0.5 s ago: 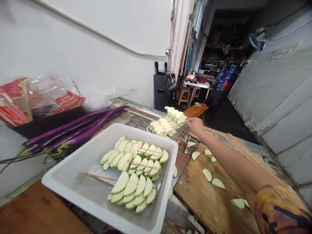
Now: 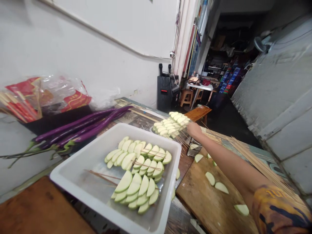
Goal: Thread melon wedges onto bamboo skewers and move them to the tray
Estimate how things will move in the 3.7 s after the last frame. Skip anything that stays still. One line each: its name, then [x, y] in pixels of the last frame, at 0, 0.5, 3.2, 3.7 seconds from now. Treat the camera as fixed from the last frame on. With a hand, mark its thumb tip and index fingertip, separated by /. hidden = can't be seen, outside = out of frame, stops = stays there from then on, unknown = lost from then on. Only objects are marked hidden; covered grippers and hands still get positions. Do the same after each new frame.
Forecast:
skewered melon wedges, bunch 2: [179, 119] [172, 112] [106, 176] [106, 176]
skewered melon wedges, bunch 3: hidden hidden [170, 126] [156, 113]
right hand: [185, 127]/[187, 125] [184, 123]/[184, 127] [179, 135]/[179, 136] [169, 130]/[170, 134]

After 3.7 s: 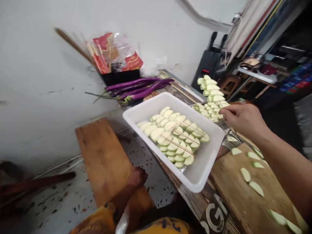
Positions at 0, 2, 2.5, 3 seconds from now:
skewered melon wedges, bunch 3: [211, 90] [153, 129] stops
right hand: [222, 113]/[219, 117] [207, 125]/[213, 131] [215, 122]/[214, 126] unknown

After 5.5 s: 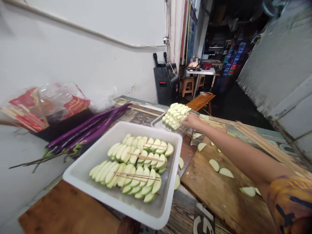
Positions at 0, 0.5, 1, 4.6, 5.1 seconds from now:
skewered melon wedges, bunch 5: [175, 114] [174, 116] [171, 109] [130, 138] [130, 138]
right hand: [183, 123]/[185, 125] [180, 126]/[183, 127] [178, 116]/[181, 121] [183, 123]/[185, 121] [185, 113]/[187, 119]

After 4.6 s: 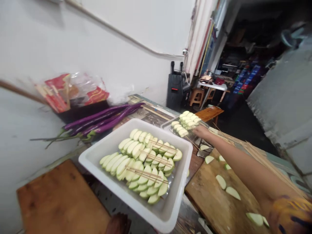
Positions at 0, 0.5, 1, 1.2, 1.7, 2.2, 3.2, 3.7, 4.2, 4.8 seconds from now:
skewered melon wedges, bunch 6: [189, 121] [188, 116] [156, 130] [132, 139] [116, 156] [115, 153] [119, 155] stops
skewered melon wedges, bunch 7: [179, 129] [179, 129] [179, 129] [179, 129] [179, 129] [179, 129] [179, 129] [179, 129] [178, 116] [143, 127]
right hand: [192, 132]/[193, 130] [196, 123]/[197, 129] unknown

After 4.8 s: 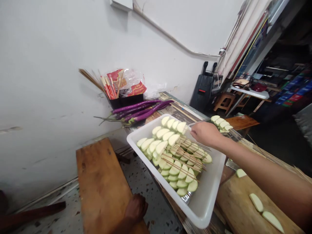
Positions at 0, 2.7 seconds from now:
right hand: [192, 133]/[195, 138] [228, 130]/[228, 134]

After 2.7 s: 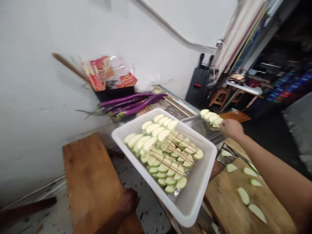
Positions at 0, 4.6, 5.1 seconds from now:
white plastic tray: [165, 159] [148, 197] [154, 159]
right hand: [220, 125]/[221, 129] [200, 212]/[207, 218] [203, 132]/[198, 132]

